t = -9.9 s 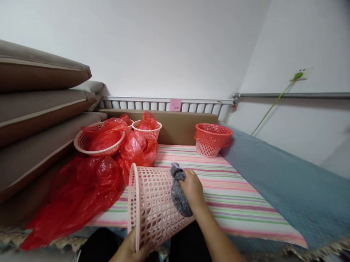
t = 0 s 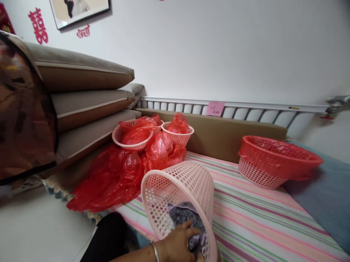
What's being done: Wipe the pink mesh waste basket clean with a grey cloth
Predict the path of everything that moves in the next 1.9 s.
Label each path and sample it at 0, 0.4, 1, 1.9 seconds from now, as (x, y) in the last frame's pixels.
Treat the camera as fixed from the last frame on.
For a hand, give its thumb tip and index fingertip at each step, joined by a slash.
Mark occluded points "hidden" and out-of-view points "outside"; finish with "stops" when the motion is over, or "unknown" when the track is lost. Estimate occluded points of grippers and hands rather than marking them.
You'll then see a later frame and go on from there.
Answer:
pink mesh waste basket: hidden (175, 212) (169, 206) (169, 209)
grey cloth: (188, 222) (187, 243) (153, 200) (184, 240)
left hand: outside/(208, 235) outside/(204, 243) (148, 211)/(152, 212) outside/(193, 245)

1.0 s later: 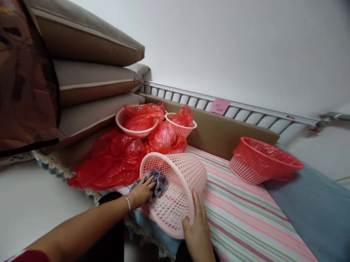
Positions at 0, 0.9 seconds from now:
grey cloth: (155, 185) (183, 219)
left hand: (151, 194)/(153, 194) (183, 244)/(191, 223)
right hand: (190, 213)/(195, 191) (196, 217)/(197, 195)

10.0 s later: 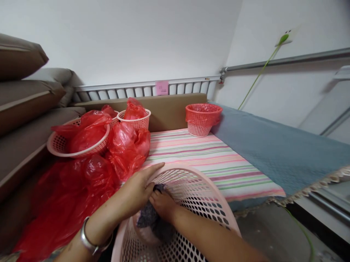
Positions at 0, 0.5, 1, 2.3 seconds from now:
pink mesh waste basket: (178, 218) (178, 222) (183, 221) (194, 222)
grey cloth: (155, 216) hidden hidden (170, 213)
left hand: (153, 183)/(164, 164) (157, 183)/(165, 165) (156, 188)/(171, 162) (162, 183)/(174, 158)

